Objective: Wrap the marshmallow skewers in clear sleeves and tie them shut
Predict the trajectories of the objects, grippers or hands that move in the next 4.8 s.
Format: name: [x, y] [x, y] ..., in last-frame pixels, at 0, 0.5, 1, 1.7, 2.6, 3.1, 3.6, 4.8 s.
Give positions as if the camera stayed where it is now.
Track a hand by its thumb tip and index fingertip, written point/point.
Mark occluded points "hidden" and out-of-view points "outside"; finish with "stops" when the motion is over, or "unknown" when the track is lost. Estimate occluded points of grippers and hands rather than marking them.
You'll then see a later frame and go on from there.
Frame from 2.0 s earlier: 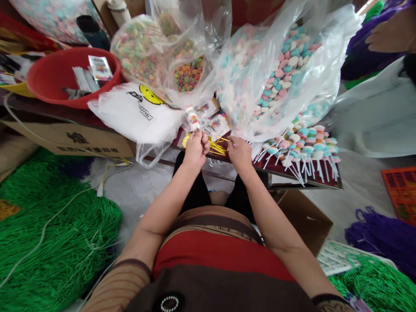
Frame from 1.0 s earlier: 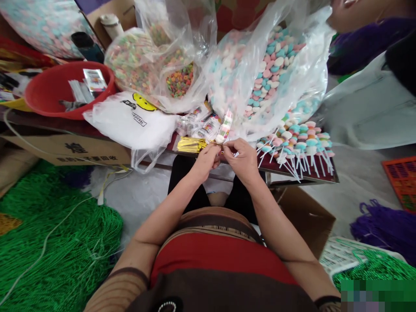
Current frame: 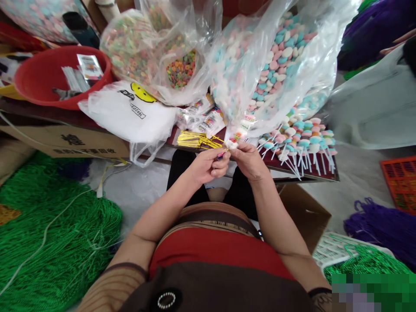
marshmallow skewer in clear printed sleeve: [240, 133] [233, 124] [243, 129] [226, 140] [313, 223] hidden hidden hidden
gold twist tie: [228, 151] [224, 141] hidden hidden hidden hidden hidden hidden
left hand: [227, 148]/[224, 159] [223, 141]/[220, 150] [220, 127]/[222, 129] [222, 133]/[225, 165] [230, 151]/[235, 150] [216, 144]/[220, 144] [214, 119]/[207, 120] [211, 106]/[215, 103]
right hand: [230, 149]/[225, 147] [224, 140]/[226, 147] [226, 141]/[229, 145] [228, 136]/[231, 142] [304, 203]/[305, 206] [273, 127]/[282, 121] [296, 120]/[301, 117] [246, 117]/[243, 117]

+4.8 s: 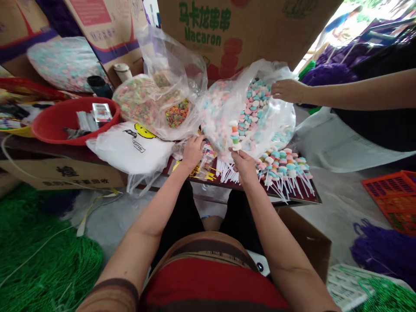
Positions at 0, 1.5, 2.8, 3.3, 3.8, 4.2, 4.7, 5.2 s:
white-tipped marshmallow skewer: hidden [240, 149] [248, 152] [245, 154] [262, 164] [259, 157] [250, 156] [258, 153]
clear printed sleeve: hidden [223, 164] [228, 175] [224, 173] [215, 173] [229, 176] [229, 177] [222, 173]
left hand: [203, 141]/[206, 139] [223, 165]/[218, 167] [225, 174]/[218, 180] [222, 167]/[216, 174] [207, 162]/[205, 171] [217, 169]/[213, 177] [226, 175]/[218, 183] [210, 169]/[210, 180]
right hand: [231, 151]/[230, 150] [232, 164]/[234, 170] [238, 166]/[241, 179] [232, 167]/[233, 176] [263, 184]/[257, 191] [260, 177]/[253, 178] [238, 171]/[239, 180] [255, 180]/[248, 178]

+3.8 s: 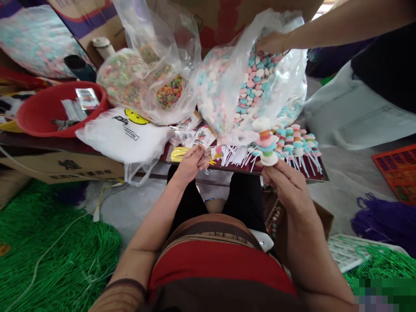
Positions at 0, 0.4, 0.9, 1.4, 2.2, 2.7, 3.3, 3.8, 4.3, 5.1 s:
white-tipped marshmallow skewer: [265, 143] [261, 135] [251, 135] [260, 131] [255, 166] [255, 165] [253, 173] [249, 175] [246, 172] [236, 158]
clear printed sleeve: [213, 156] [229, 159] [229, 159] [220, 156] [224, 163] [224, 164] [225, 166] [228, 170] [233, 169] [225, 142]
left hand: [204, 145]/[203, 155] [214, 151]/[212, 161] [224, 157]/[218, 167] [207, 152]/[209, 164] [213, 156]/[217, 163] [213, 155]/[217, 164] [214, 157]/[218, 165] [220, 158]/[222, 166] [223, 162]/[234, 160] [240, 158]/[237, 162]
right hand: [266, 165]/[259, 173] [262, 157]/[255, 159] [238, 153]/[239, 163] [257, 161]/[250, 160] [278, 174]/[269, 171] [280, 175]/[273, 173] [276, 181]/[274, 189] [271, 180]/[268, 183] [265, 174]/[259, 178] [247, 174]/[242, 174]

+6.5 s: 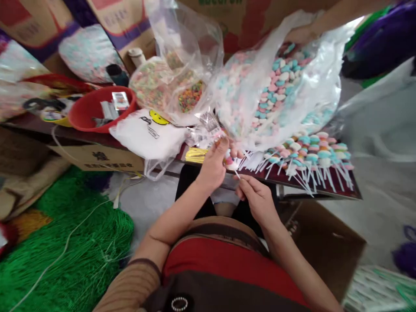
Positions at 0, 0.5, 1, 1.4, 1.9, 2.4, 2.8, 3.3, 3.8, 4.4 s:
white-tipped marshmallow skewer: [224, 152] [231, 160] [239, 138] [239, 139] [232, 138] [257, 169] [272, 162] [256, 158] [203, 136] [205, 137]
clear printed sleeve: [218, 140] [229, 157] [238, 134] [238, 134] [231, 134] [259, 164] [275, 161] [259, 156] [203, 133] [205, 133]
left hand: [231, 138]/[234, 146] [235, 146]/[239, 139] [249, 162]/[245, 169] [247, 165]/[238, 171] [248, 155]/[250, 152] [256, 190]/[248, 200] [253, 172]/[248, 177] [238, 169]/[234, 175] [204, 145]/[205, 152] [208, 146]/[208, 155]
right hand: [238, 176]/[232, 177] [239, 177]/[232, 182] [245, 173]/[239, 180] [244, 172]/[238, 180] [238, 174]/[233, 183] [270, 180]/[251, 163] [259, 164]/[258, 161] [244, 159]/[247, 159] [220, 157]/[219, 158] [224, 154]/[224, 157]

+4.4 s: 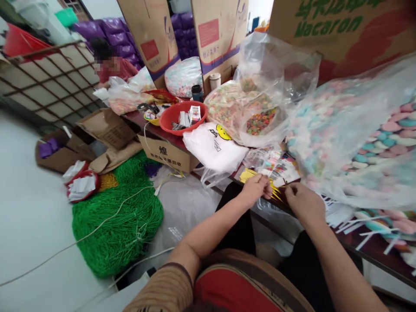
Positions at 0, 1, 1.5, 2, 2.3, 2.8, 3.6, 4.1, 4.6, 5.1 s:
white-tipped marshmallow skewer: [271, 162] [278, 155] [289, 153] [290, 153] [291, 154] [321, 176] [344, 195] [334, 190] [331, 193] [323, 176]
clear printed sleeve: [272, 159] [279, 151] [291, 149] [292, 150] [293, 150] [325, 173] [349, 193] [338, 187] [336, 190] [321, 170]
gold twist tie: hidden [286, 173] [288, 179] [291, 177] [298, 179] [305, 192] [318, 208] [317, 205] [314, 205] [332, 205]
left hand: [273, 173]/[269, 183] [276, 169]/[276, 176] [285, 168]/[286, 174] unknown
right hand: [289, 188]/[286, 191] [291, 180]/[285, 179] [293, 181]/[286, 176] [292, 177]/[287, 177] [309, 184]/[307, 186] [308, 190]/[305, 194] [320, 203]/[315, 198] [317, 205]/[321, 211] [318, 202]/[311, 205] [338, 199]/[331, 203]

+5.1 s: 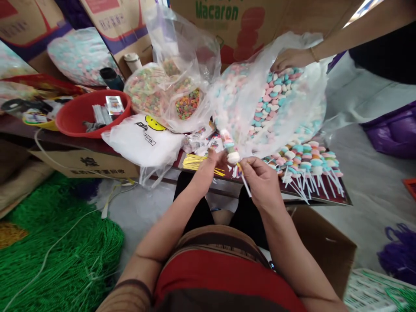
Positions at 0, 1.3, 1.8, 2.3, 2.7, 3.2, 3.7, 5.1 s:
white-tipped marshmallow skewer: [229, 146] [329, 248] hidden hidden hidden hidden hidden hidden
clear printed sleeve: [227, 141] [330, 252] hidden hidden hidden hidden hidden hidden
blue-tipped marshmallow skewer: hidden hidden hidden hidden hidden hidden [238, 168] [261, 173]
left hand: [212, 146]/[239, 166] [236, 179]/[243, 178] [121, 117]/[100, 99] [89, 84]/[80, 71] [228, 162]/[236, 160] [257, 165]/[258, 164] [245, 164]/[243, 165] [201, 140]/[200, 146]
right hand: [239, 160]/[239, 164] [320, 223]/[326, 222] unknown

